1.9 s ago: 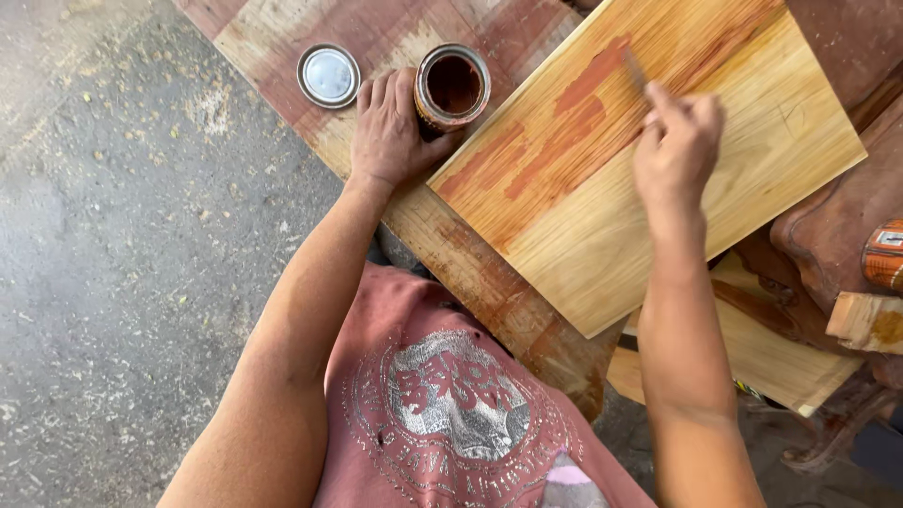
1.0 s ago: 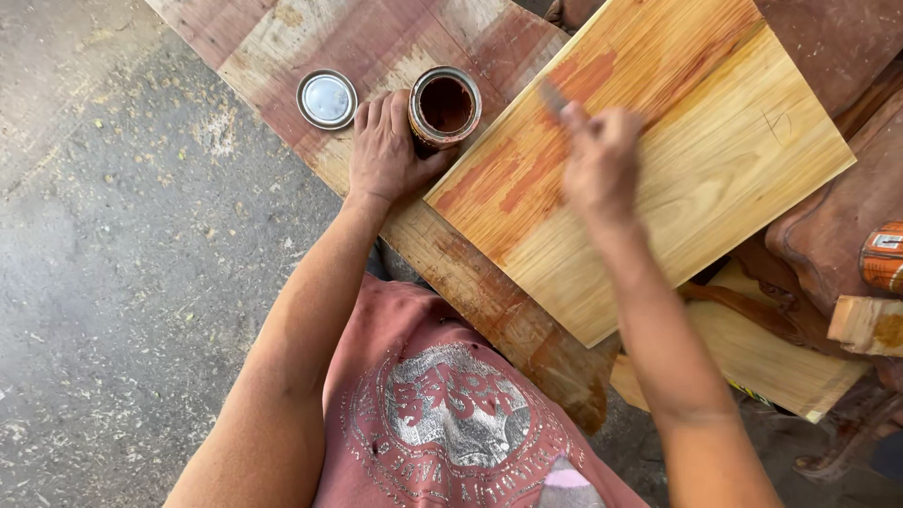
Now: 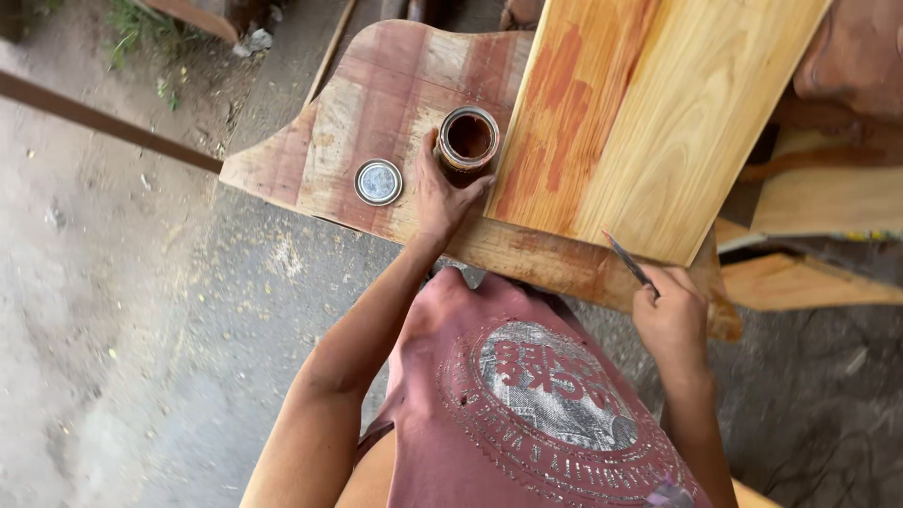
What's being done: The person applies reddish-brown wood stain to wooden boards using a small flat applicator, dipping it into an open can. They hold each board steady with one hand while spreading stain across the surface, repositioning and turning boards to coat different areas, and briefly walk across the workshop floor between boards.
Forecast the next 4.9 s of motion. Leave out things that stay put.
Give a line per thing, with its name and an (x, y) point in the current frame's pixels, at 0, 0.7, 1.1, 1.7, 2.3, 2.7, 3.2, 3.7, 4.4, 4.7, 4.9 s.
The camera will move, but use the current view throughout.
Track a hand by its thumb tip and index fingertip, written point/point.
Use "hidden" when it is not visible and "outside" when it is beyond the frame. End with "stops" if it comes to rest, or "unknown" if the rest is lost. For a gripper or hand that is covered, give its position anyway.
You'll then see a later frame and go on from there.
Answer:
open can of wood stain: (467, 143) (505, 251) (495, 228) (448, 111) (442, 118) (444, 119) (442, 120) (448, 116) stops
small flat metal applicator: (631, 264) (522, 254) (533, 241) (615, 149) (581, 22) (576, 8) (571, 57) (547, 112) (561, 59) outside (562, 50)
left hand: (492, 178)/(430, 128) (497, 278)/(495, 214) (492, 254)/(477, 191) (473, 135)/(417, 86) (466, 142)/(418, 104) (466, 143)/(420, 102) (466, 143)/(416, 104) (473, 141)/(420, 103) stops
right hand: (647, 286)/(640, 263) (538, 277)/(540, 253) (566, 260)/(567, 253) (631, 167)/(635, 148) (608, 46)/(599, 25) (606, 36)/(592, 22) (600, 76)/(584, 59) (586, 90)/(572, 83) (607, 58)/(595, 54) outside (601, 45)/(586, 32)

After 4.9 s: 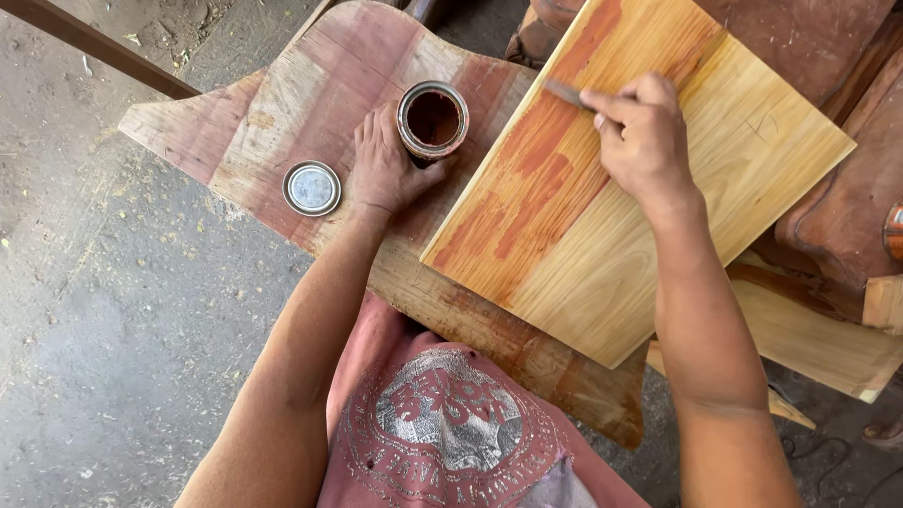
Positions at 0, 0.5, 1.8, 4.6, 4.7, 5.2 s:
small flat metal applicator: (570, 96) (646, 19) (592, 237) (510, 302) (525, 291) (563, 342)
left hand: (453, 159)/(402, 101) (449, 157)/(403, 101) (445, 154)/(395, 95) (450, 136)/(393, 81) (457, 134)/(398, 77) (477, 135)/(422, 47)
right hand: (611, 106)/(600, 86) (645, 73)/(633, 53) (603, 258)/(586, 238) (541, 309)/(528, 292) (549, 306)/(538, 287) (564, 367)/(568, 350)

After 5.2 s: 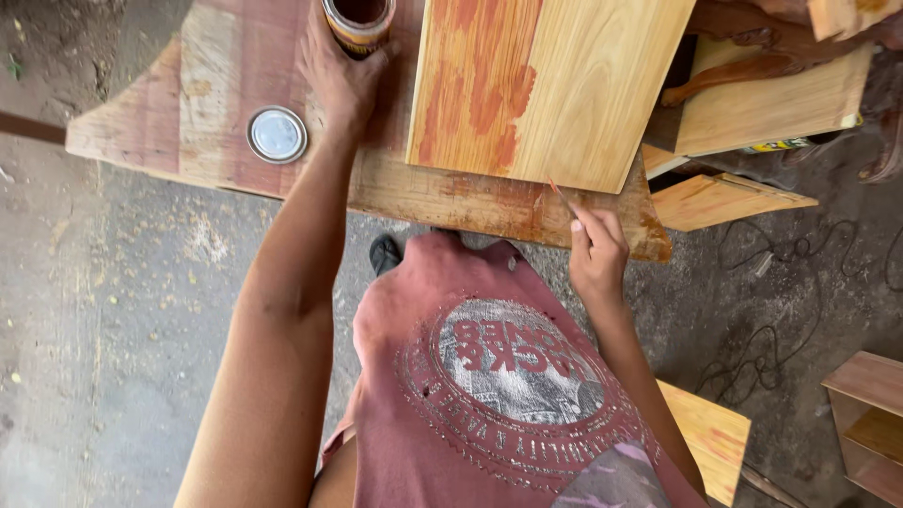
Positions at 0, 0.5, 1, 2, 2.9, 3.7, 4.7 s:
open can of wood stain: (360, 21) (420, 200) (412, 209) (417, 189) (363, 162) (368, 157) (369, 156)
small flat metal applicator: (566, 202) (518, 219) (520, 177) (524, 105) (505, 105) (512, 150) (514, 170)
left hand: (403, 36)/outside (435, 219)/(387, 166) (418, 234)/(396, 180) (458, 210)/(377, 172) (387, 150)/(336, 138) (388, 149)/(344, 137) (388, 146)/(344, 134)
right hand: (576, 223)/(573, 206) (553, 240)/(538, 217) (442, 233)/(448, 226) (557, 117)/(543, 104) (541, 110)/(520, 98) (541, 140)/(524, 131) (544, 160)/(527, 150)

